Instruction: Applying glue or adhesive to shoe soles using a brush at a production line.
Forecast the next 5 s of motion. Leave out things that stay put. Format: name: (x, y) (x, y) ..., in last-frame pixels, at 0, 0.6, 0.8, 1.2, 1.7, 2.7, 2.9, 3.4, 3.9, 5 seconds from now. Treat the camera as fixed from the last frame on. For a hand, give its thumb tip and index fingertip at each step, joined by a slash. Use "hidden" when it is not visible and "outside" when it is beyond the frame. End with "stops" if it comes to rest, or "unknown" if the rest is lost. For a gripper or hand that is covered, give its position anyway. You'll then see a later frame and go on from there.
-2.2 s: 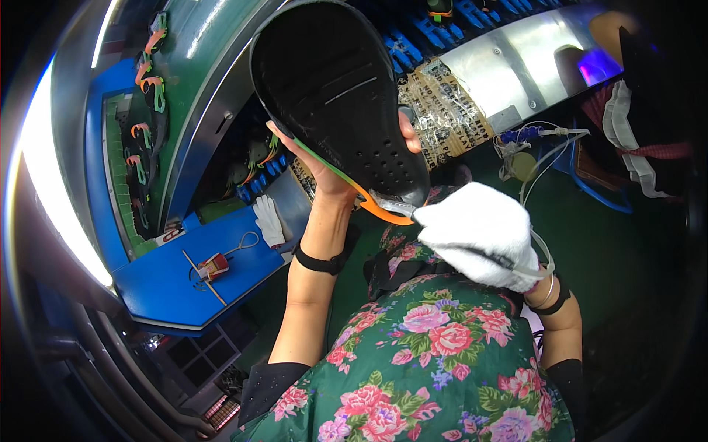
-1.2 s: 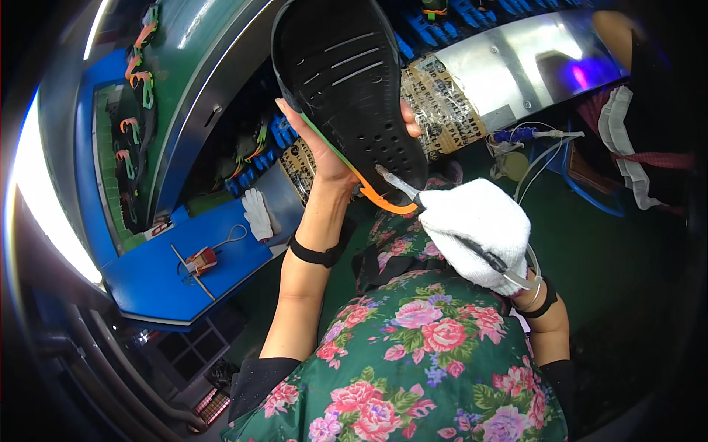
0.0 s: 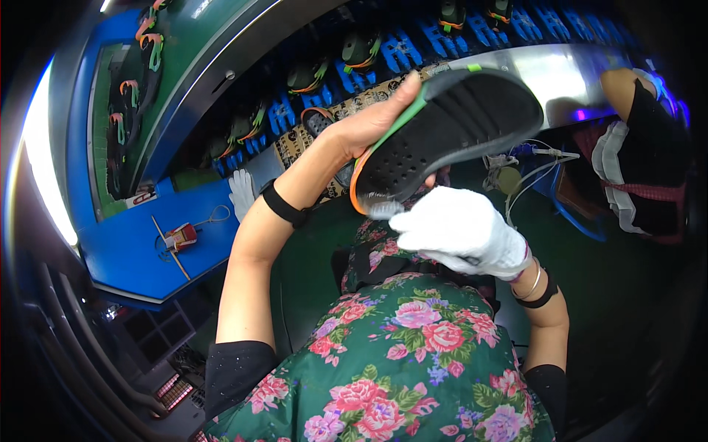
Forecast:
glue brush with feed tube: (398, 213) (454, 137) (430, 155) (443, 155) (454, 95) (432, 134) (450, 125) (422, 192) (441, 167) (430, 241)
black sole with orange-green trim: (442, 135) (413, 135) (418, 146) (412, 130) (438, 128) (425, 83) (408, 90) (399, 75) (402, 68) (474, 172)
left hand: (405, 73)/(454, 126) (387, 114)/(425, 112) (406, 153)/(420, 140) (367, 133)/(424, 125) (396, 134)/(452, 130) (373, 93)/(464, 84) (366, 91)/(455, 81) (353, 76)/(452, 62) (336, 71)/(444, 57) (421, 155)/(463, 159)
right hand: (423, 251)/(406, 237) (470, 165)/(470, 148) (449, 179)/(447, 167) (461, 184)/(462, 173) (461, 165)/(448, 132) (450, 189)/(445, 164) (454, 186)/(450, 162) (452, 213)/(447, 190) (449, 213)/(444, 198) (439, 275)/(428, 269)

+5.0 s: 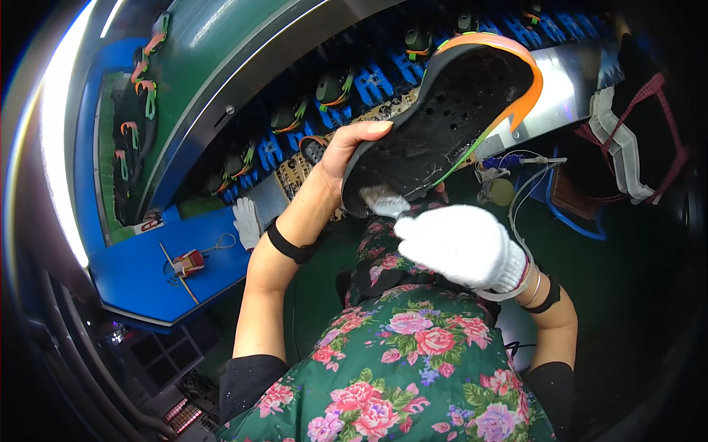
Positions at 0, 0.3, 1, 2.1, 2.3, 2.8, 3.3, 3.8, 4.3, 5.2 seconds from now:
glue brush with feed tube: (405, 213) (408, 187) (435, 9) (421, 137) (423, 135) (446, 129) (447, 131) (456, 128) (464, 121) (423, 101)
black sole with orange-green trim: (437, 133) (427, 117) (404, 86) (168, 63) stops
black sole with orange-green trim: (314, 151) (314, 151) (314, 151) (314, 151) (323, 147) (241, 86) outside (218, 4) stops
black sole with orange-green trim: hidden hidden hidden outside outside outside outside outside outside (414, 171)
right hand: (425, 253)/(406, 243) (429, 231)/(413, 218) (455, 46)/(441, 26) (435, 137)/(427, 123) (439, 134)/(431, 121) (462, 129)/(456, 117) (463, 133)/(456, 120) (472, 134)/(468, 119) (478, 128)/(473, 115) (446, 118)/(437, 93)

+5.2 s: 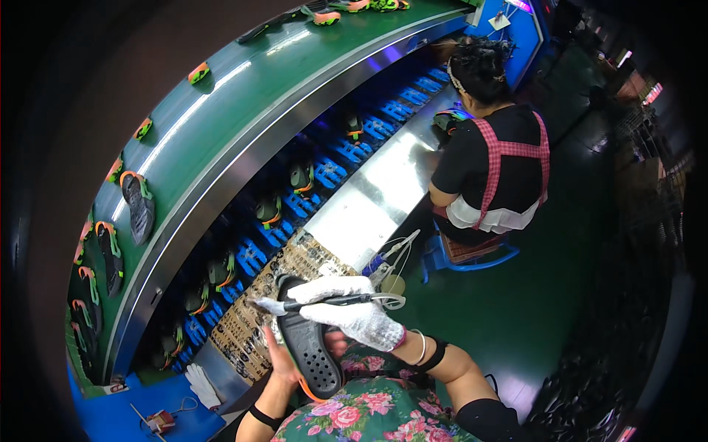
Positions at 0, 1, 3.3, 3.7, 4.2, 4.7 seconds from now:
glue brush with feed tube: (291, 307) (268, 288) (297, 311) (308, 309) (309, 309) (313, 305)
black sole with orange-green trim: (306, 340) (293, 290) (263, 262) (260, 259) (256, 253) (259, 246)
left hand: (260, 326)/(323, 317) (253, 306)/(302, 276) (229, 273)/(292, 267) (221, 275)/(287, 261) (236, 262)/(284, 257) (249, 251)/(287, 249)
right hand: (308, 314)/(299, 297) (301, 313)/(282, 306) (324, 324)/(313, 319) (330, 319)/(323, 310) (332, 326)/(321, 315) (336, 325)/(323, 312)

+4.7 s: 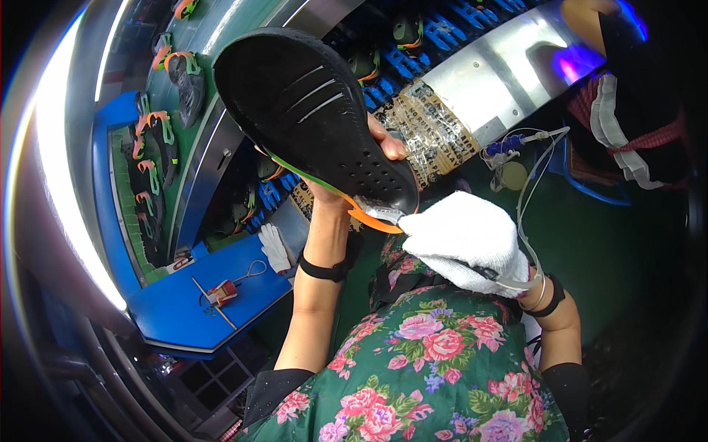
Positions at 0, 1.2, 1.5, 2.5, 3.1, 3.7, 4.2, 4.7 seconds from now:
glue brush with feed tube: (399, 220) (418, 208) (428, 216) (463, 201) (482, 195) (482, 199) (454, 228) (447, 233)
black sole with orange-green trim: (315, 133) (362, 119) (378, 124) (387, 118) (436, 120) (433, 120) (390, 123) (394, 114)
left hand: (307, 135)/(373, 128) (301, 120)/(403, 114) (311, 117)/(412, 106) (305, 117)/(421, 89) (370, 83)/(448, 94) (364, 93)/(445, 93) (324, 127)/(433, 109) (323, 123)/(440, 108)
right hand: (424, 254)/(411, 239) (442, 248)/(423, 239) (450, 260)/(429, 244) (478, 219)/(481, 205) (496, 216)/(497, 204) (502, 213)/(499, 201) (479, 251)/(478, 239) (470, 273)/(452, 264)

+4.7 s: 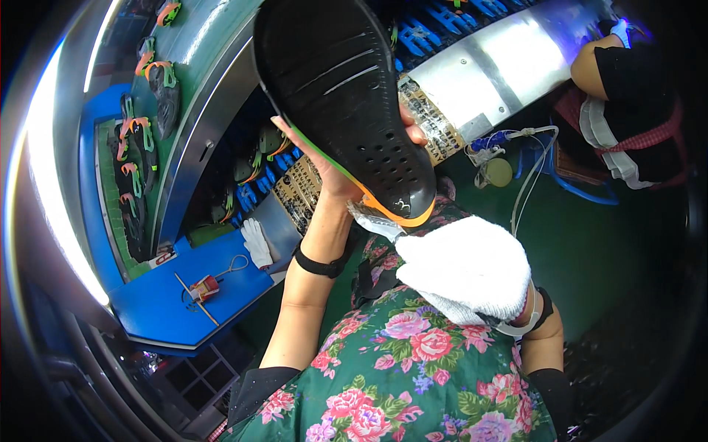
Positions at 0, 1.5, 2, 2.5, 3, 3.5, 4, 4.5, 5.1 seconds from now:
glue brush with feed tube: (399, 236) (494, 170) (510, 159) (495, 164) (477, 155) (402, 162) (425, 241) (436, 221) (422, 223)
black sole with orange-green trim: (343, 113) (439, 81) (451, 50) (434, 69) (403, 67) (332, 93) (357, 117) (414, 128) (446, 126)
left hand: (271, 126)/(394, 104) (360, 69)/(399, 49) (396, 191)/(404, 147) (215, 56)/(263, 15) (244, 61)/(229, 72) (257, 96)/(354, 57) (264, 130)/(400, 83) (303, 111)/(445, 101) (409, 67)/(468, 127)
right hand: (426, 278)/(401, 270) (518, 168)/(486, 146) (534, 158)/(505, 129) (516, 167)/(489, 145) (506, 161)/(482, 138) (423, 171)/(413, 138) (449, 260)/(444, 242) (453, 253)/(446, 241) (450, 246)/(434, 233)

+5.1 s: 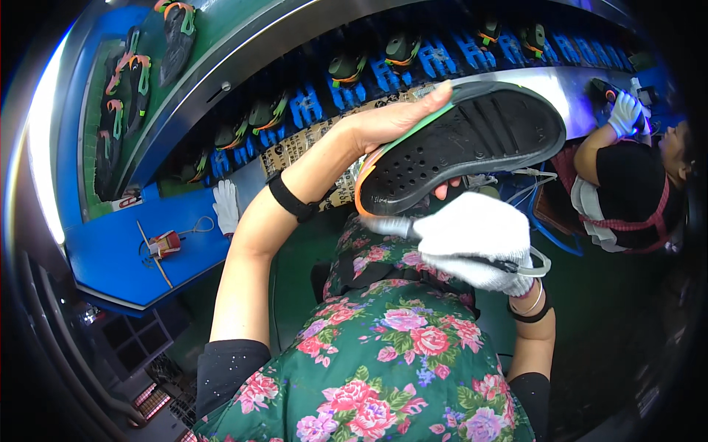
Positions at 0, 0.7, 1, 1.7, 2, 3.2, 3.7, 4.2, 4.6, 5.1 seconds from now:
glue brush with feed tube: (412, 230) (465, 159) (450, 174) (492, 149) (482, 138) (482, 157) (467, 181) (457, 177) (460, 208) (472, 175)
black sole with orange-green trim: (456, 146) (430, 156) (429, 160) (442, 147) (458, 158) (434, 103) (426, 77) (442, 64) (478, 98) (501, 110)
left hand: (443, 82)/(474, 152) (409, 124)/(449, 139) (417, 170)/(439, 170) (406, 130)/(473, 139) (420, 152)/(471, 158) (394, 96)/(479, 94) (381, 72)/(468, 64) (395, 56)/(475, 58) (436, 77)/(492, 94) (439, 74)/(484, 98)
right hand: (432, 257)/(423, 242) (476, 182)/(480, 165) (458, 205)/(458, 190) (498, 197)/(506, 176) (489, 195)/(492, 170) (480, 211)/(488, 190) (481, 213)/(488, 192) (464, 217)/(464, 202) (477, 234)/(480, 218) (487, 220)/(480, 205)

